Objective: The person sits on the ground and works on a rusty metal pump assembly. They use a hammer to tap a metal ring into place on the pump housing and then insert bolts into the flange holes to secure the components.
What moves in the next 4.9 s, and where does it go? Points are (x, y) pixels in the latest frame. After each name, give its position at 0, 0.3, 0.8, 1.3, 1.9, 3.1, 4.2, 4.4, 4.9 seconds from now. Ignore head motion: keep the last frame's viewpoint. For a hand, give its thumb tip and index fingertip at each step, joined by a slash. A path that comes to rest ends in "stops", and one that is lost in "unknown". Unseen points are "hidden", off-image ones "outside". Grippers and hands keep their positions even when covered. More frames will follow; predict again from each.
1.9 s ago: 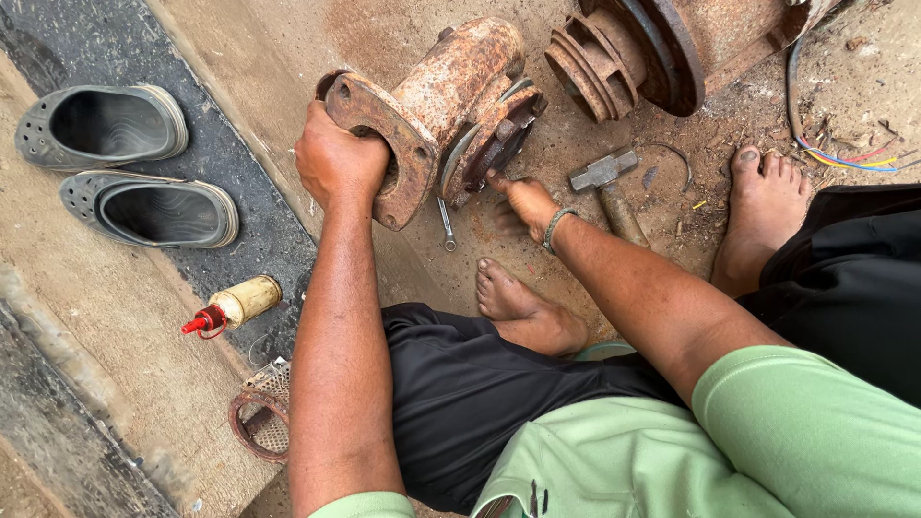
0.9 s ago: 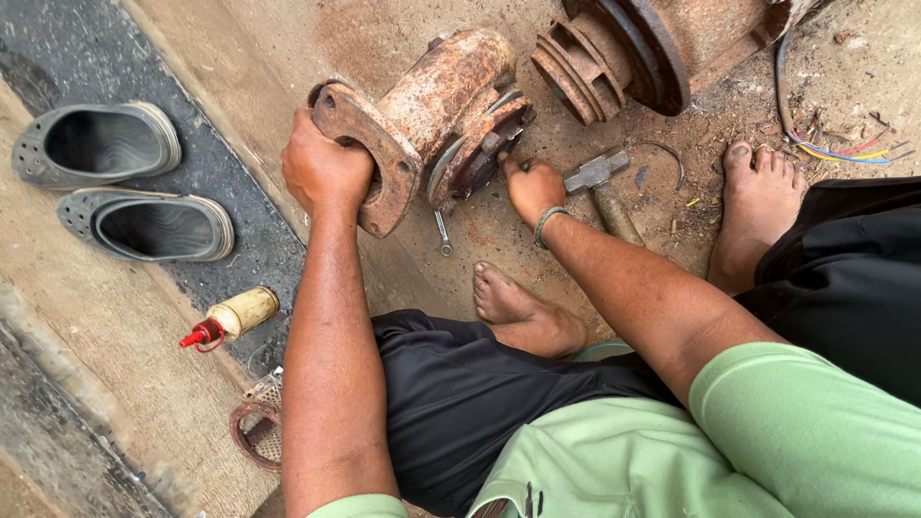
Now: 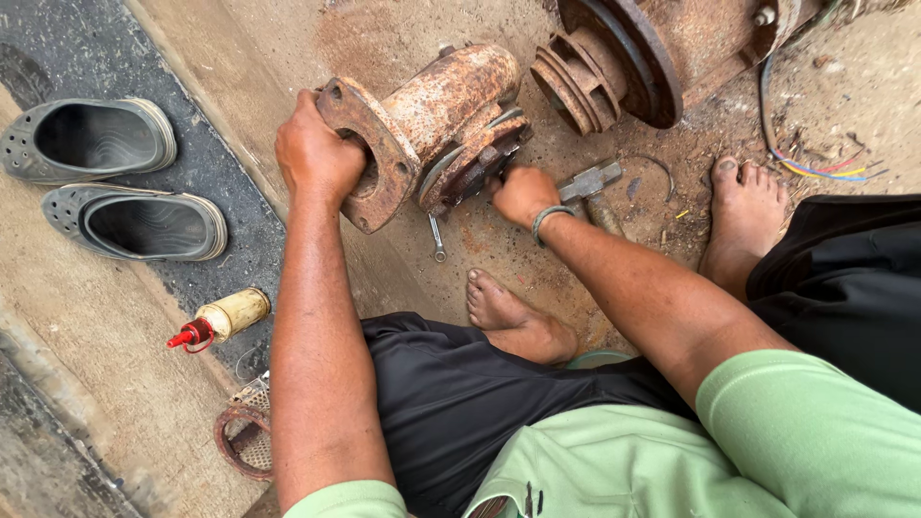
rusty pump housing with square flange: (427, 132) (423, 129) (415, 120) (413, 155) (465, 210) (432, 209) (444, 160) (455, 129) (513, 77)
left hand: (359, 129)/(329, 102) (336, 125)/(319, 69) (309, 96)/(290, 73) (323, 114)/(300, 85) (424, 152)/(464, 85) (396, 186)/(362, 164) (424, 150)/(397, 138) (437, 109)/(407, 89) (494, 52)/(461, 26)
right hand: (497, 191)/(513, 203) (493, 223)/(500, 210) (606, 66)/(613, 46) (511, 129)/(529, 100) (501, 131)/(527, 105) (445, 216)/(451, 185) (467, 141)/(489, 98) (484, 110)/(511, 74) (539, 49)/(581, 21)

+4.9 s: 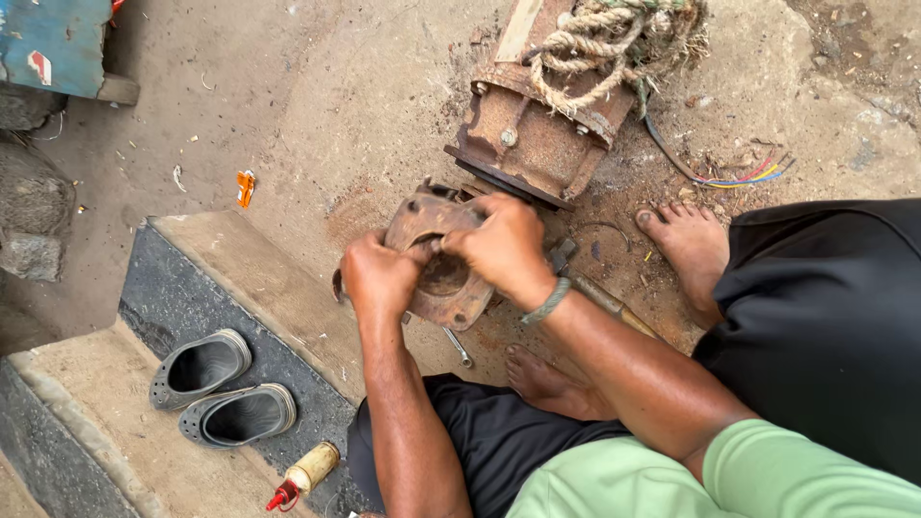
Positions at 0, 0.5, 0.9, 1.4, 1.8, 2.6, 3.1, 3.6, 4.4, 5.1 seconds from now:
rusty pump housing with square flange: (443, 259) (463, 237) (462, 228) (454, 219) (451, 224) (455, 237) (451, 246) (442, 252) (444, 244) (442, 240)
left hand: (425, 251)/(400, 245) (445, 221)/(414, 228) (352, 231)/(371, 231) (424, 223)/(463, 193) (419, 216)/(458, 190) (422, 215)/(461, 194) (423, 218)/(461, 200) (421, 224)/(458, 206) (417, 225)/(454, 207) (410, 222)/(446, 205)
right hand: (448, 241)/(470, 205) (471, 211)/(490, 179) (468, 205)/(489, 176) (466, 188)/(476, 156) (454, 191)/(434, 147) (538, 50)/(497, 58) (486, 110)/(460, 103) (469, 125)/(425, 103) (483, 90)/(443, 64) outside

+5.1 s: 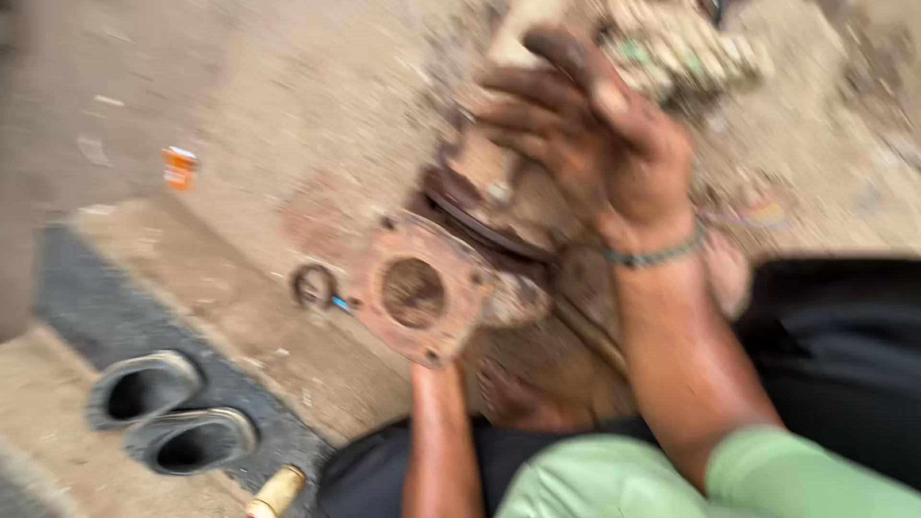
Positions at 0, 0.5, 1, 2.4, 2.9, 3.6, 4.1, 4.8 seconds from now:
rusty pump housing with square flange: (432, 291) (433, 254) (452, 162) (454, 214) (470, 210) (448, 229) (462, 214) (497, 158)
hammer with bamboo handle: (587, 331) (587, 331) (587, 331) hidden hidden hidden hidden (581, 293)
left hand: (396, 274)/(435, 245) (406, 269)/(444, 238) (400, 271)/(423, 243) (415, 301)/(365, 277) (411, 311)/(397, 288) (413, 300)/(399, 285) (402, 295)/(382, 276) (389, 309)/(352, 269)
right hand: (597, 106)/(523, 47) (528, 181)/(464, 143) unknown

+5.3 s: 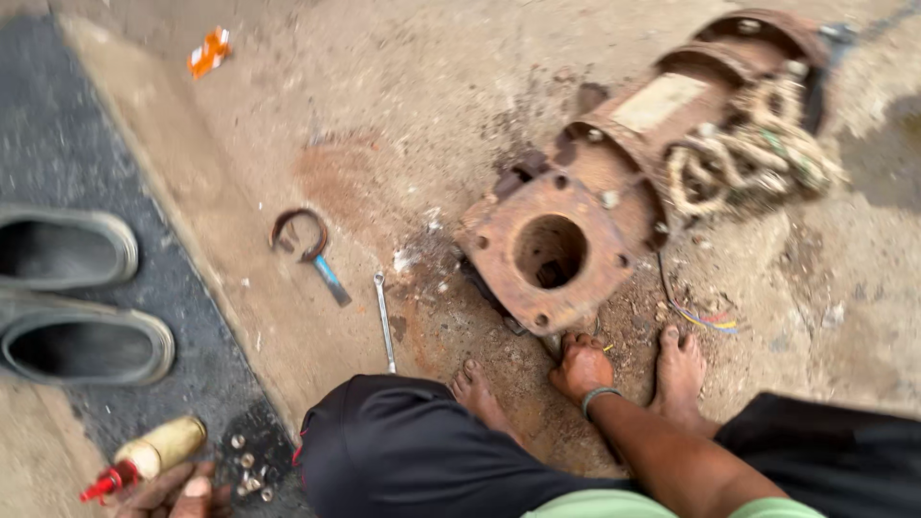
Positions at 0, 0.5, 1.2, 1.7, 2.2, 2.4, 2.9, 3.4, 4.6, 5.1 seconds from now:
rusty pump housing with square flange: (544, 256) (556, 206) (629, 188) (598, 201) (557, 192) (539, 204) (522, 217) (526, 217) (559, 229) (563, 298)
hammer with bamboo handle: (554, 345) (564, 328) (676, 482) (706, 421) (735, 396) (646, 446) (646, 449) (645, 434) (640, 479) (772, 466)
left hand: (198, 450)/(192, 435) (502, 252)/(460, 205) (552, 210)/(544, 181) (531, 214)/(525, 180) (508, 207)/(501, 172) (499, 202)/(496, 172) (481, 205)/(479, 173) (478, 198)/(479, 165) (496, 196)/(492, 165) (395, 225)/(375, 191)
right hand: (560, 372)/(570, 343) (568, 352)/(576, 330) (594, 493)/(590, 444) (641, 395)/(644, 367) (624, 379)/(652, 363) (589, 440)/(597, 421) (568, 441)/(589, 425) (582, 421)/(594, 405) (575, 479)/(594, 458) (659, 446)/(719, 427)

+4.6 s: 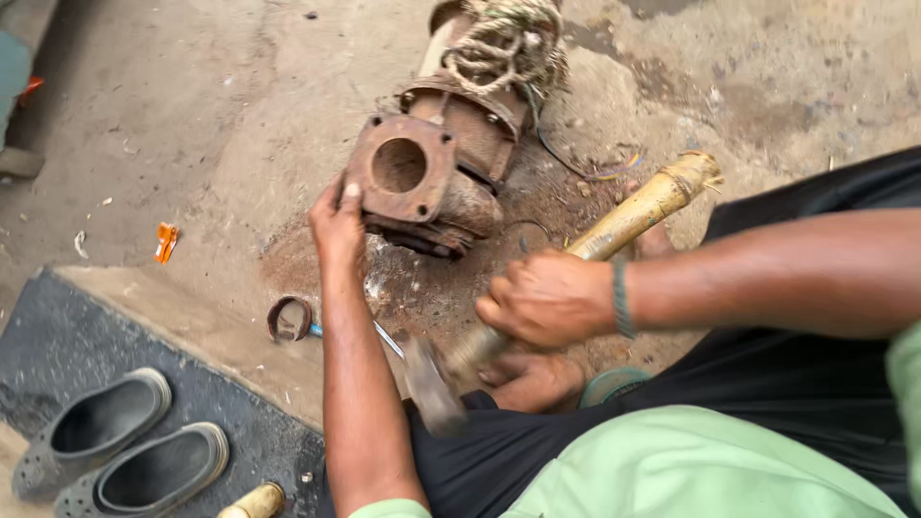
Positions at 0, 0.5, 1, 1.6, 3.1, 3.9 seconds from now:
rusty pump housing with square flange: (414, 184) (430, 214) stops
hammer with bamboo handle: (554, 288) (624, 187) (474, 221) (324, 234) (442, 141) (602, 242)
left hand: (356, 189)/(347, 176) (212, 177)/(207, 179) outside/(8, 445) outside outside (344, 178)/(299, 162)
right hand: (511, 322)/(512, 297) (549, 255)/(573, 212) (440, 312)/(408, 255) (307, 318)/(294, 256) (412, 217)/(423, 155) (584, 204)/(583, 204)

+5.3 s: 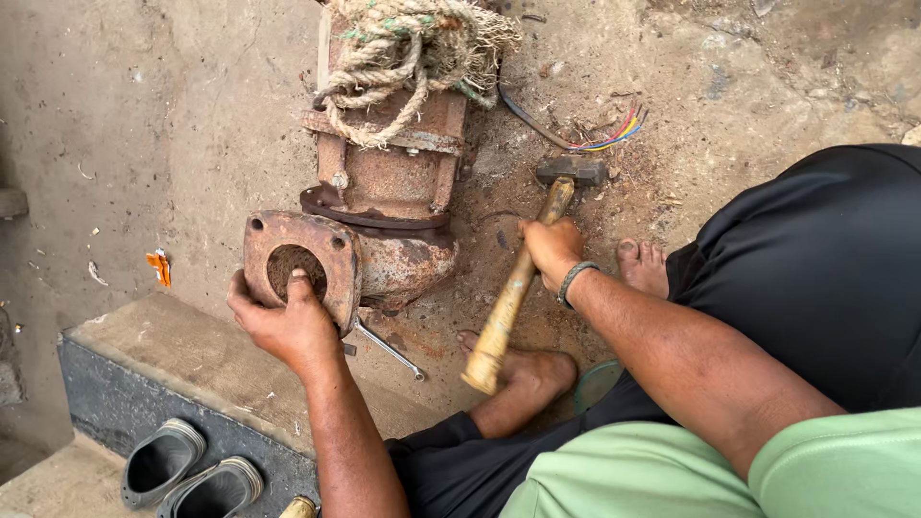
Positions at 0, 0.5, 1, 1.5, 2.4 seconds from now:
rusty pump housing with square flange: (338, 269) (334, 273) (333, 272) (359, 273) (239, 296)
hammer with bamboo handle: (530, 266) (527, 259) (508, 233) (518, 224) (518, 224)
left hand: (297, 276)/(237, 271) (289, 284)/(234, 280) (296, 285)/(253, 286) (288, 295)/(248, 280) (221, 279)/(152, 302)
right hand: (522, 227)/(535, 232) (515, 235)/(522, 244) (492, 221)/(508, 235) (475, 188)/(449, 209) (503, 242)/(509, 252)

